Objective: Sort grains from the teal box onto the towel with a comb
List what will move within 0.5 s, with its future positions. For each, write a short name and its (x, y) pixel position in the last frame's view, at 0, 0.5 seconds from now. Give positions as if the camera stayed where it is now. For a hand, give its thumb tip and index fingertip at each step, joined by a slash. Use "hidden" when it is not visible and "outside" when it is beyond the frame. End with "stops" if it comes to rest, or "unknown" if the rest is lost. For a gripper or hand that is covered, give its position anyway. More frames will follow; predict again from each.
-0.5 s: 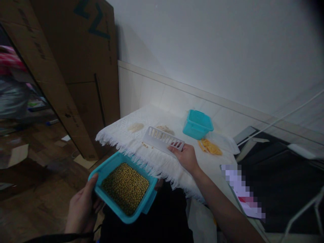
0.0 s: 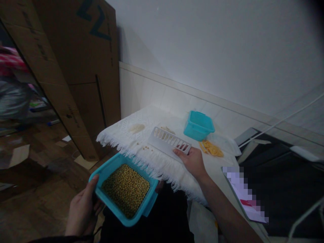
white plastic comb: (169, 143) (164, 150)
right hand: (171, 150)/(172, 150) (168, 155)/(166, 158)

